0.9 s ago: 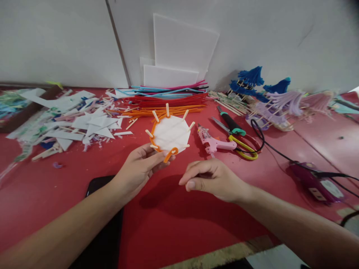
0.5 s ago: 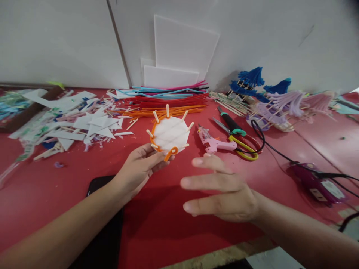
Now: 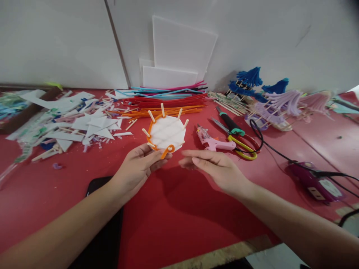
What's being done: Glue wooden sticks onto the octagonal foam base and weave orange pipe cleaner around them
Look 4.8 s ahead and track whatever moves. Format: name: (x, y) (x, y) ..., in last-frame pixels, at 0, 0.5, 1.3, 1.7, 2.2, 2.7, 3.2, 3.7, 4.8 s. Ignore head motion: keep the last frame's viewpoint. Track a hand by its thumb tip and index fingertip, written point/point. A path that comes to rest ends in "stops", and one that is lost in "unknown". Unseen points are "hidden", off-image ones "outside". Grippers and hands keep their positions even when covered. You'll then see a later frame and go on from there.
white octagonal foam base with wooden sticks and orange pipe cleaner: (167, 134) (167, 133) (165, 133) (165, 133) (166, 135) (173, 151) (173, 150) (173, 150) (176, 143)
left hand: (166, 150)/(164, 147) (167, 150)/(164, 148) (165, 150)/(162, 148) (164, 150)/(160, 148) (166, 151)/(162, 147) (173, 161)/(157, 144) (189, 171)/(193, 168) (144, 133)/(146, 141) (169, 160)/(153, 137)
right hand: (193, 161)/(182, 155) (190, 167)/(175, 158) (190, 169)/(214, 132) (191, 175)/(198, 166) (199, 178)/(189, 162) (203, 172)/(200, 178) (191, 164)/(193, 154) (235, 124)/(187, 133) (196, 149)/(192, 150)

